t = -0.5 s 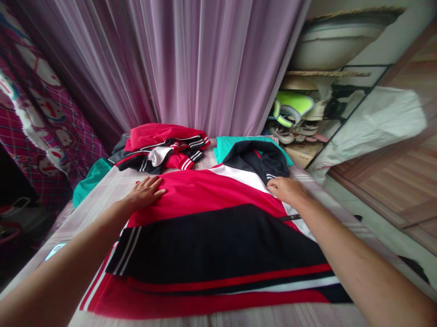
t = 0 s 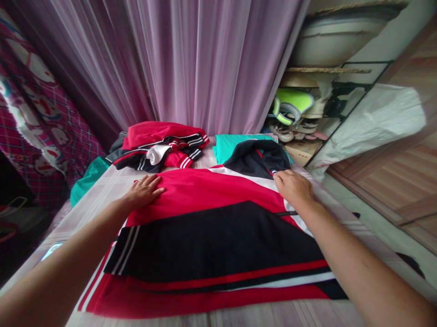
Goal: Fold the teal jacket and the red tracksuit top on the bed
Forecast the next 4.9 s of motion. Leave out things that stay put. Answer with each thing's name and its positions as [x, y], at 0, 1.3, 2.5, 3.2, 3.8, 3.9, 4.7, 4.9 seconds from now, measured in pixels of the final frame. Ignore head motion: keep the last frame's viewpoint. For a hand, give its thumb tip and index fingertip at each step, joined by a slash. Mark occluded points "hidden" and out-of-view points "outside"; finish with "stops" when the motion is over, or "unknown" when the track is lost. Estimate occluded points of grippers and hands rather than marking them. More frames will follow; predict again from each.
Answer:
red, black and white tracksuit top: [212, 225] [210, 227] [208, 222] [218, 228] [219, 232] [220, 236] [217, 260] [215, 252]
left hand: [161, 190]/[165, 180] [161, 190]/[162, 178] [160, 189]/[161, 179] [159, 267]/[163, 240] [118, 290]/[150, 268] [115, 297]/[147, 275] [174, 284]/[174, 251] [176, 281]/[175, 249]
right hand: [275, 177]/[273, 180] [266, 164]/[267, 165] [246, 196]/[241, 183] [282, 252]/[266, 238] [327, 266]/[291, 251] [337, 270]/[299, 257] [244, 265]/[235, 235] [247, 258]/[241, 235]

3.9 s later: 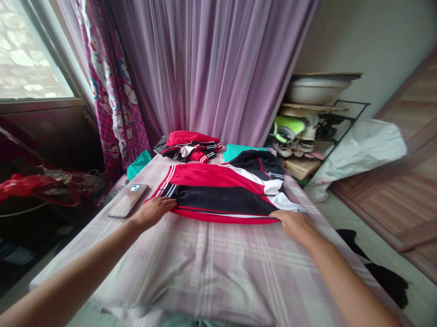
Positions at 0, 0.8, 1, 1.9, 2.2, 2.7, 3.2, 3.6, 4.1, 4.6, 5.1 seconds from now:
red, black and white tracksuit top: [220, 193] [216, 204] [216, 204] [216, 205] [216, 205] [216, 205] [216, 205] [215, 204] [215, 204] [215, 203] [222, 216]
left hand: [166, 207]/[179, 206] [193, 209]/[193, 199] [193, 211]/[193, 200] [195, 211]/[194, 200] [195, 212]/[194, 200] [195, 212]/[193, 200] [195, 212]/[193, 200] [195, 212]/[193, 201] [181, 176]/[182, 175] [177, 171]/[176, 172] [167, 187]/[172, 190]
right hand: [285, 222]/[267, 217] [231, 209]/[229, 197] [234, 211]/[233, 202] [236, 211]/[235, 204] [236, 212]/[235, 205] [236, 211]/[234, 204] [247, 188]/[246, 187] [248, 187]/[248, 186] [258, 161]/[258, 153] [259, 153]/[259, 156] unknown

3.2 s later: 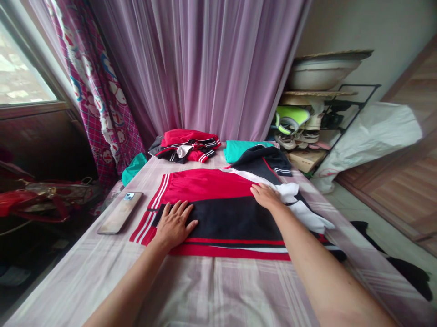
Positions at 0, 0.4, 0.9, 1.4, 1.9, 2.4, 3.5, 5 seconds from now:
red, black and white tracksuit top: [217, 207] [218, 208] [218, 209] [218, 208] [227, 221] [225, 220] [223, 211] [223, 210]
left hand: [196, 220]/[194, 206] [197, 220]/[193, 207] [178, 179]/[179, 178] [174, 174]/[173, 174] [162, 193]/[168, 197] [164, 188]/[167, 190] [185, 189]/[186, 181] [187, 173]/[190, 168]
right hand: [251, 188]/[250, 186] [253, 187]/[252, 185] [261, 157]/[260, 148] [262, 148]/[262, 151] unknown

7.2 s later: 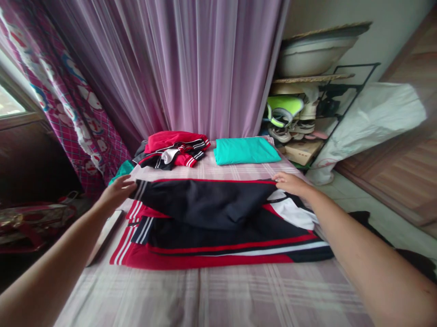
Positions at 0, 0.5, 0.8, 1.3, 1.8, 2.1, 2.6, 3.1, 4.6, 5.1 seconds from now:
left hand: [139, 182]/[135, 177] [229, 229]/[233, 225] [233, 234]/[240, 232] [168, 215]/[178, 210] [159, 210]/[166, 206] [156, 204]/[160, 207] [159, 213]/[161, 215] [182, 209]/[177, 196] [237, 233]/[241, 230] [218, 227]/[217, 214]
right hand: [276, 186]/[270, 182] [272, 183]/[270, 186] [276, 181]/[272, 183] [245, 204]/[243, 204] [256, 206]/[254, 202] [258, 205]/[254, 202] [259, 204]/[254, 199] [218, 204]/[219, 194] [276, 187]/[268, 186] [251, 189]/[247, 180]

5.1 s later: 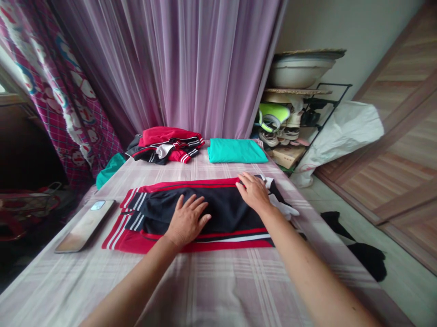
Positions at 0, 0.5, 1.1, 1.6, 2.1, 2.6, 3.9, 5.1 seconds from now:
left hand: [209, 217]/[208, 206] [187, 214]/[183, 200] [167, 225]/[173, 215] [126, 228]/[123, 223] [125, 230]/[119, 224] stops
right hand: [240, 185]/[237, 177] [223, 199]/[224, 188] [230, 219]/[227, 212] [240, 225]/[235, 220] stops

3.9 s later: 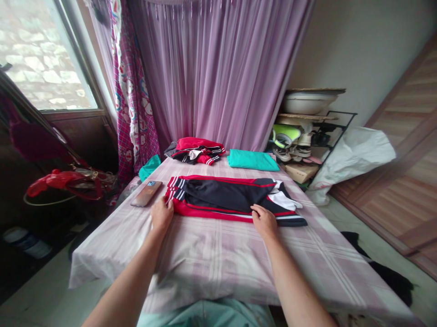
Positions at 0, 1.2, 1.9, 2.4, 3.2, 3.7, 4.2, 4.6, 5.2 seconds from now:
left hand: [170, 200]/[167, 197] [171, 199]/[166, 198] [201, 181]/[200, 179] [198, 183]/[194, 179] [191, 173]/[189, 176] [193, 176]/[192, 174] [206, 188]/[202, 181] stops
right hand: [254, 211]/[249, 207] [255, 211]/[249, 207] [237, 182]/[233, 182] [240, 184]/[236, 184] [259, 178]/[256, 178] [258, 187]/[257, 185] [234, 186]/[235, 182] [235, 186]/[236, 182] [231, 189]/[232, 185]

